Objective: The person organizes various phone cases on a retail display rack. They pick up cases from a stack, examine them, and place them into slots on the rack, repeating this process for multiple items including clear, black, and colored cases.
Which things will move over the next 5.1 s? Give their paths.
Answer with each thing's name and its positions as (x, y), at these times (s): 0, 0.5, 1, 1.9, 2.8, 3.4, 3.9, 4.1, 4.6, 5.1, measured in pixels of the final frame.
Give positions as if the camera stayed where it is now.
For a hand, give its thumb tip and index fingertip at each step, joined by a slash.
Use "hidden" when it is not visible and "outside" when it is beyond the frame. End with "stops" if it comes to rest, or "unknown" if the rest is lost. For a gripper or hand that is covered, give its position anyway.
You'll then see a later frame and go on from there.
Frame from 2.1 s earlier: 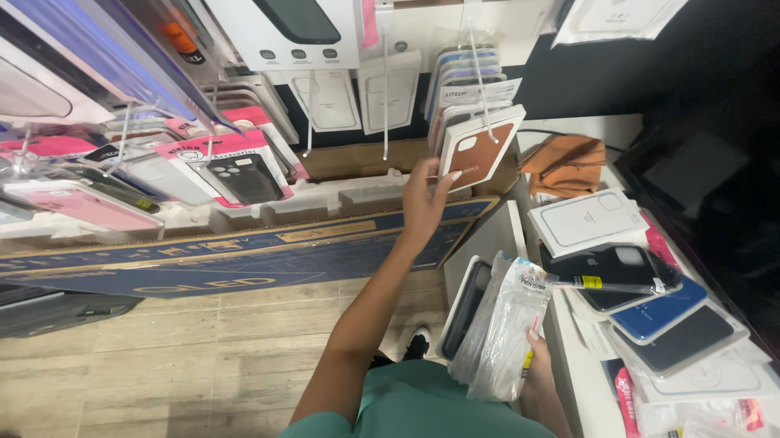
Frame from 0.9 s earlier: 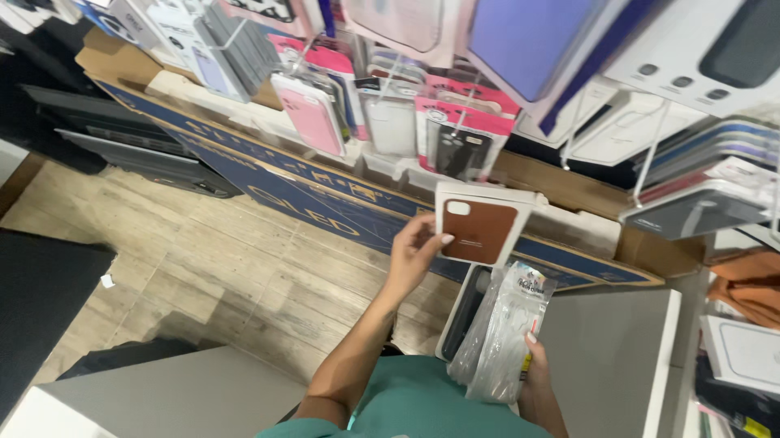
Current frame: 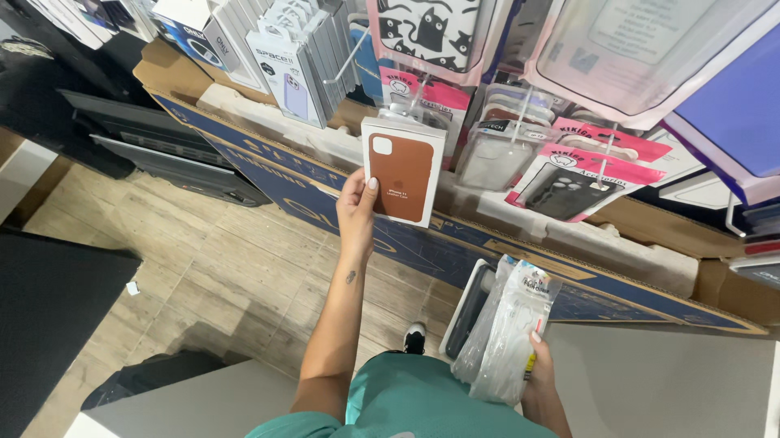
brown phone case in white box: (402, 174) (405, 162) (405, 150) (408, 160) stops
dark ONLY phone case in clear pack: (762, 268) (762, 268) (762, 268) (762, 268) (762, 268) outside (777, 318) outside outside outside
bundle of packaged phone cases: (501, 326) (496, 328) (503, 337) (523, 350) outside outside outside outside outside outside
left hand: (373, 181)/(375, 166) (375, 169)/(375, 156) (381, 152)/(380, 139) (371, 188)/(361, 181) (769, 287)/(762, 257) outside outside outside outside outside
right hand: (528, 329)/(513, 324) (524, 333)/(508, 327) (531, 346)/(515, 334) (551, 360)/(532, 346) outside outside outside outside outside outside

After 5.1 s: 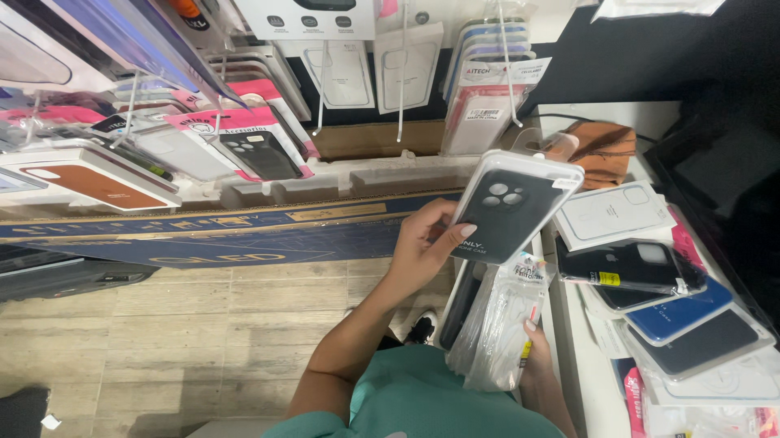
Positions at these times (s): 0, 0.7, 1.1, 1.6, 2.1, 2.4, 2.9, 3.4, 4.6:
dark ONLY phone case in clear pack: (511, 208) (401, 226) (298, 233) (241, 227) (230, 216) (269, 208) (311, 183) (368, 127) (344, 82)
bundle of packaged phone cases: (497, 320) (464, 303) (422, 291) (387, 293) (374, 298) (379, 307) (388, 308) (409, 317) (510, 307)
left hand: (470, 227)/(473, 220) (378, 244)/(381, 236) (290, 252)/(294, 243) (244, 245)/(249, 237) (241, 233)/(246, 222) (276, 225)/(284, 217) (317, 201)/(326, 194) (366, 156)/(361, 152) (472, 159)/(455, 140)
right hand: (523, 321)/(506, 310) (487, 298)/(475, 297) (445, 288)/(432, 286) (407, 291)/(396, 285) (390, 294)/(382, 288) (398, 304)/(390, 295) (407, 311)/(398, 301) (430, 323)/(420, 311) (537, 317)/(519, 302)

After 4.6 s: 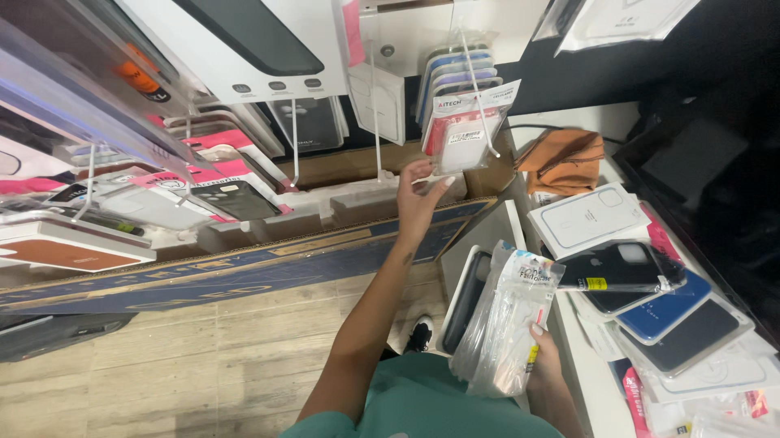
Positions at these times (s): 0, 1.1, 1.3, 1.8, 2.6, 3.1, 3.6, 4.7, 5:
clear phone case in AITECH bag: (467, 136) (484, 196) (487, 205) (446, 225) (408, 265) outside (487, 402) (178, 266) (158, 257)
bundle of packaged phone cases: (502, 318) (503, 318) (500, 318) (500, 316) (500, 310) (505, 313) (506, 287) (451, 301) (423, 302)
left hand: (449, 179)/(429, 161) (459, 247)/(456, 239) (458, 256)/(457, 251) (427, 252)/(444, 259) (414, 285)/(415, 298) outside/(422, 429) (438, 437)/(478, 368) (161, 283)/(176, 267) (138, 268)/(157, 256)
right hand: (530, 325)/(510, 310) (528, 316)/(504, 306) (527, 317)/(502, 307) (528, 317)/(501, 306) (530, 310)/(507, 302) (532, 312)/(514, 301) (487, 303)/(472, 297) (473, 298)/(458, 293) (444, 298)/(427, 298)

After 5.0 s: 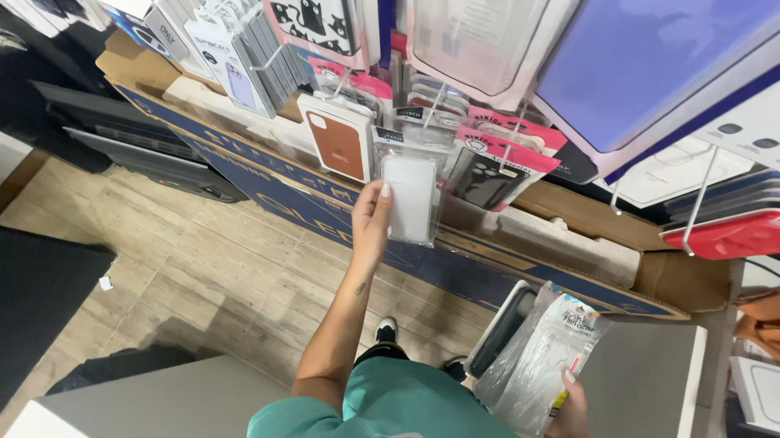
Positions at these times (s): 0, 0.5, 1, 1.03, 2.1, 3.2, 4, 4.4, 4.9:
clear phone case in AITECH bag: (409, 191) (411, 189) (424, 155) stops
red phone case: (731, 236) (731, 236) (731, 236) (731, 236) (731, 236) (746, 244) outside (567, 301) (287, 183)
bundle of packaged phone cases: (537, 358) (502, 351) (488, 349) (487, 350) (512, 373) (611, 427) (574, 405) (506, 361) (404, 298)
left hand: (385, 189)/(394, 187) (383, 189)/(394, 188) (401, 162)/(408, 159) (402, 161)/(408, 157) (435, 166)/(436, 153) (723, 267)/(700, 253) (738, 358)/(730, 342) (522, 302)/(530, 283) (257, 189)/(269, 176)
right hand: (565, 368)/(542, 357) (527, 369)/(513, 352) (511, 365)/(500, 352) (511, 366)/(498, 352) (538, 394)/(520, 375) outside/(616, 422) (606, 407)/(582, 389) (537, 359)/(515, 349) (427, 297)/(420, 291)

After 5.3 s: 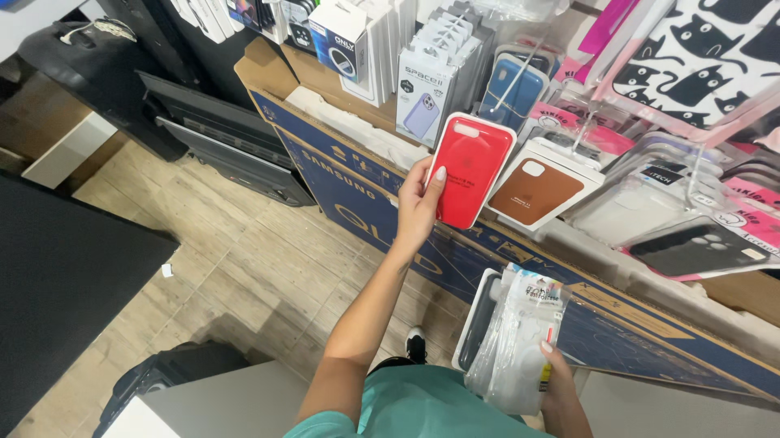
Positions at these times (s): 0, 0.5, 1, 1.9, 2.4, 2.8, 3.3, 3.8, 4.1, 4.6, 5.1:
red phone case: (468, 172) (481, 134) (511, 101) hidden hidden hidden hidden hidden hidden hidden (513, 110)
black silicone phone case: outside outside outside outside outside outside outside outside outside outside (685, 361)
bundle of packaged phone cases: (511, 337) (516, 337) (523, 339) (623, 412) outside outside outside outside outside outside (671, 425)
left hand: (443, 169)/(447, 155) (455, 143)/(458, 133) (480, 119)/(479, 106) (507, 227)/(505, 226) outside outside outside outside outside outside (656, 341)/(657, 322)
right hand: (538, 340)/(524, 334) (545, 346)/(530, 338) (551, 350)/(536, 343) (655, 431)/(630, 415) outside outside outside outside outside outside (706, 437)/(677, 420)

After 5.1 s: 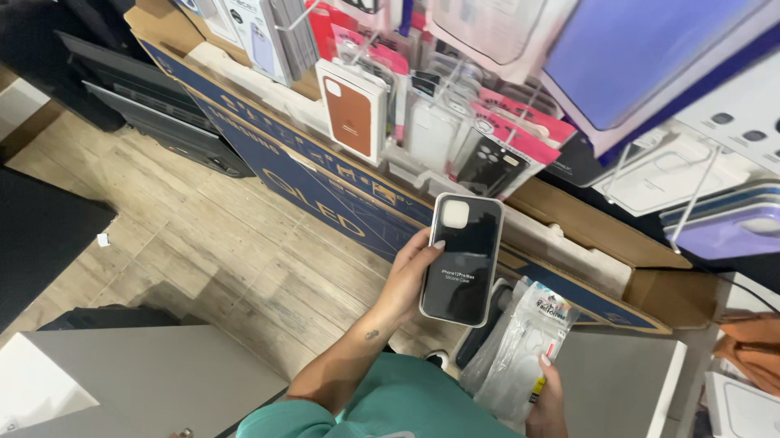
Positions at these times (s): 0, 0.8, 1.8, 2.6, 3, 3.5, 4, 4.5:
black silicone phone case: (462, 259) (387, 210) (476, 198) (494, 167) stops
lavender phone case: (731, 231) (731, 231) (731, 231) (731, 231) (731, 231) (738, 229) (739, 259) (730, 308)
bundle of packaged phone cases: (518, 349) (443, 322) (436, 343) (468, 375) (525, 415) (580, 423) (583, 406) (577, 402)
left hand: (441, 242)/(449, 229) (370, 205)/(380, 195) (457, 192)/(468, 182) (474, 245)/(473, 227) (690, 273)/(689, 234) (727, 242)/(703, 210) (717, 264)/(706, 245) (714, 301)/(708, 280)
right hand: (542, 357)/(525, 346) (463, 330)/(456, 319) (453, 356)/(445, 342) (485, 393)/(474, 373) (544, 437)/(529, 413) outside/(583, 420) (612, 421)/(592, 405) (605, 417)/(581, 396)

